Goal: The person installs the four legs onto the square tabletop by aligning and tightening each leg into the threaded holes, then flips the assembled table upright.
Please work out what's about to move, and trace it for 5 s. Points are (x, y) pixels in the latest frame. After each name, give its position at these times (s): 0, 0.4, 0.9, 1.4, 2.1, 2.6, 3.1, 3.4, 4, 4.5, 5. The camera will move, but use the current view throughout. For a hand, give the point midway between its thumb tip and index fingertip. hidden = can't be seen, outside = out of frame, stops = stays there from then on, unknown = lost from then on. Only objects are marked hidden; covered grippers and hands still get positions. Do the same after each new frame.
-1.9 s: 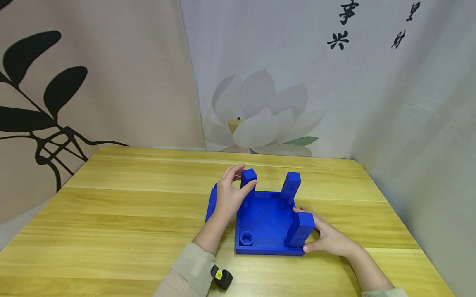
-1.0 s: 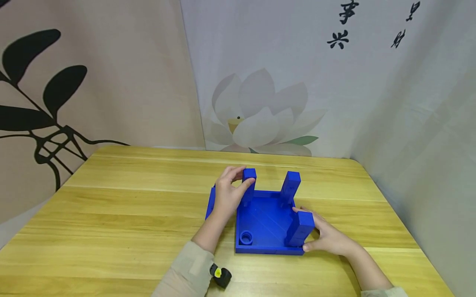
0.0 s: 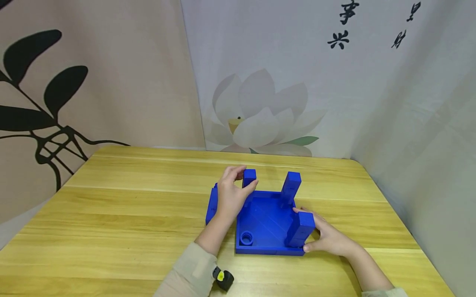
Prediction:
left hand: (249, 174) (248, 174) (248, 174) (248, 174) (242, 178) (224, 186) (216, 198) (212, 203) (211, 210) (209, 210) (204, 207)

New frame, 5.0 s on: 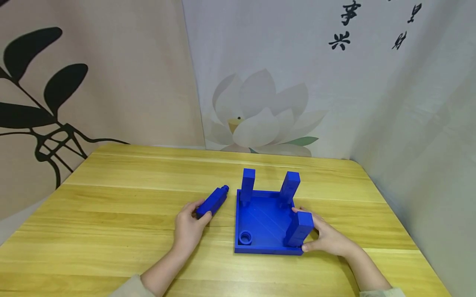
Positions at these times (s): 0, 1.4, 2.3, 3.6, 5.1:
blue square table leg: (212, 203) (205, 199) (225, 209) (249, 218) (249, 226)
left hand: (203, 207) (198, 192) (222, 196) (251, 205) (252, 215)

